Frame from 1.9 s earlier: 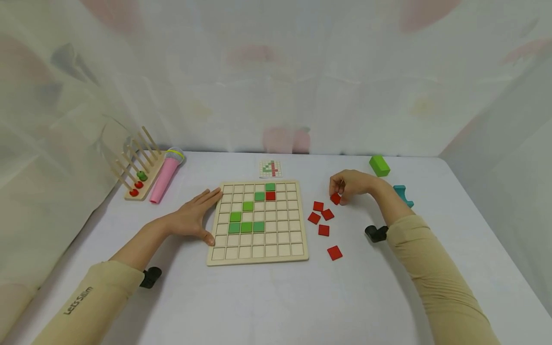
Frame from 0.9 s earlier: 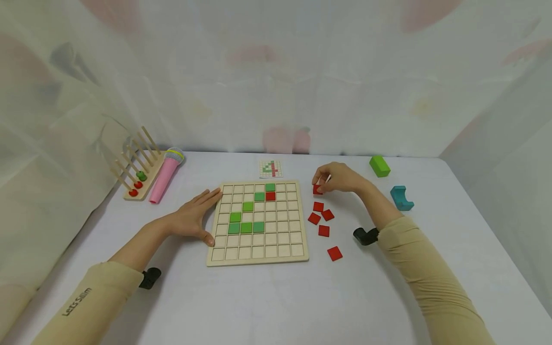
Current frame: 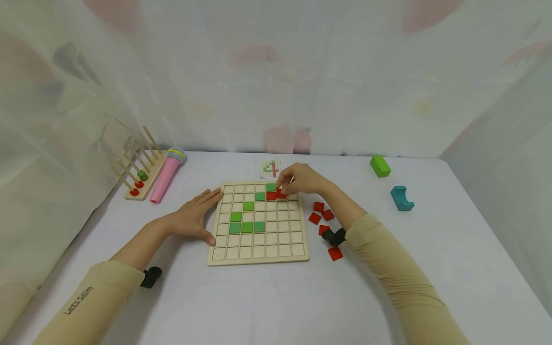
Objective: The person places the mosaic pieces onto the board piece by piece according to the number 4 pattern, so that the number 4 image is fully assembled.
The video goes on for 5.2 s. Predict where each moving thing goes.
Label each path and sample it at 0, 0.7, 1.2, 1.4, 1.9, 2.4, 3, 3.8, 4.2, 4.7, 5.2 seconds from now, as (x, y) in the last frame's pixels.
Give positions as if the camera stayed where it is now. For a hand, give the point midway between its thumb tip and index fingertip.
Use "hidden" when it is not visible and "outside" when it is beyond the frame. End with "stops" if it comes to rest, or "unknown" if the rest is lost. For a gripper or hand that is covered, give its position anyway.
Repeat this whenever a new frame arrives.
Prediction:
red square mosaic tile: (281, 194) (271, 203) stops
right hand: (274, 190) (265, 199) (266, 202) (266, 202) (266, 201) (280, 191) (300, 193) (314, 203) stops

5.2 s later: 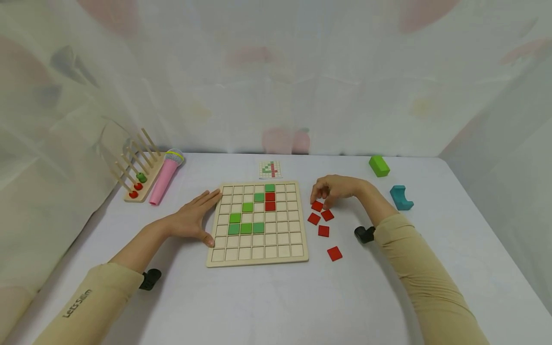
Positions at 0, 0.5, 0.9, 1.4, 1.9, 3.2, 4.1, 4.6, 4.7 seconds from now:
red square mosaic tile: (317, 206) (318, 199) (314, 196) (299, 194) (284, 198) (270, 216) stops
right hand: (313, 206) (314, 200) (309, 194) (293, 192) (278, 194) (263, 212) (264, 212) (275, 201) (279, 199)

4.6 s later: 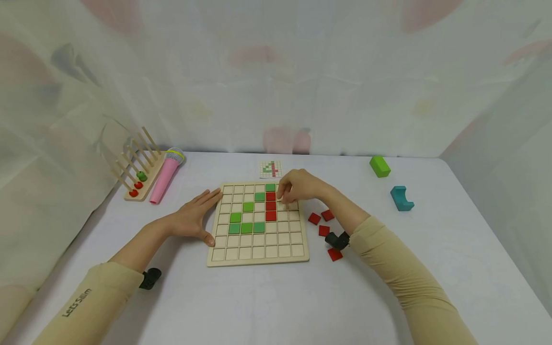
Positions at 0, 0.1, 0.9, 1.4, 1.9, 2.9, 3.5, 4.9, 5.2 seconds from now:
red square mosaic tile: (315, 218) (315, 218) (315, 218) (315, 218) (315, 218) (315, 216) (309, 211) (273, 222) (272, 225)
right hand: (276, 201) (280, 199) (307, 208) (309, 215) (310, 218) (310, 216) (302, 212) (266, 219) (265, 222)

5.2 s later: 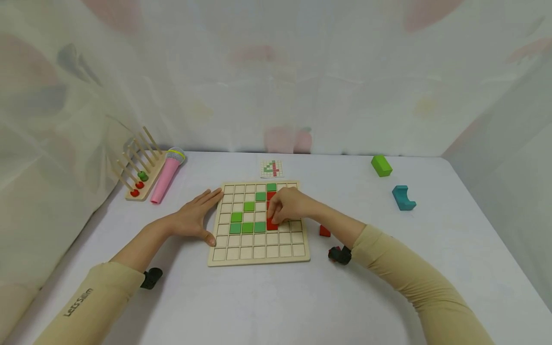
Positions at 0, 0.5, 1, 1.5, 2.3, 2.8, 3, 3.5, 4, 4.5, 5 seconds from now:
red square mosaic tile: (329, 215) (329, 215) (329, 215) (329, 215) (329, 215) (329, 215) (329, 215) (329, 215) (329, 215) (329, 213) (321, 209)
right hand: (265, 222) (266, 224) (269, 220) (282, 207) (311, 209) (322, 211) (322, 213) (321, 216) (321, 218) (321, 217) (313, 209)

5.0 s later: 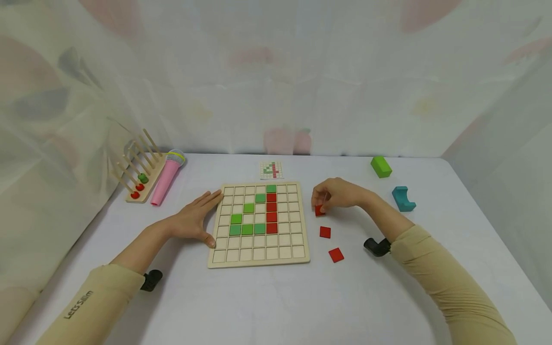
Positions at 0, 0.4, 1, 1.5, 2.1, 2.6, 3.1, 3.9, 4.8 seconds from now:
red square mosaic tile: (320, 210) (303, 209) (284, 225) (274, 235) (272, 240) stops
right hand: (313, 210) (297, 208) (277, 221) (267, 231) (266, 236) (267, 237) (280, 223) (313, 221) (319, 233)

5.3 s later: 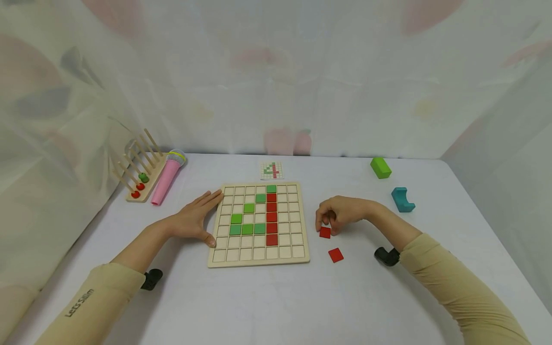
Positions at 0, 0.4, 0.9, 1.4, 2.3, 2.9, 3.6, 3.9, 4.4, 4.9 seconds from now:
red square mosaic tile: (325, 233) (324, 231) (325, 225) (315, 223) (283, 238) (274, 247) (272, 253) stops
right hand: (319, 234) (320, 232) (321, 226) (307, 223) (275, 235) (268, 243) (267, 250) (268, 250) (276, 241) (303, 219)

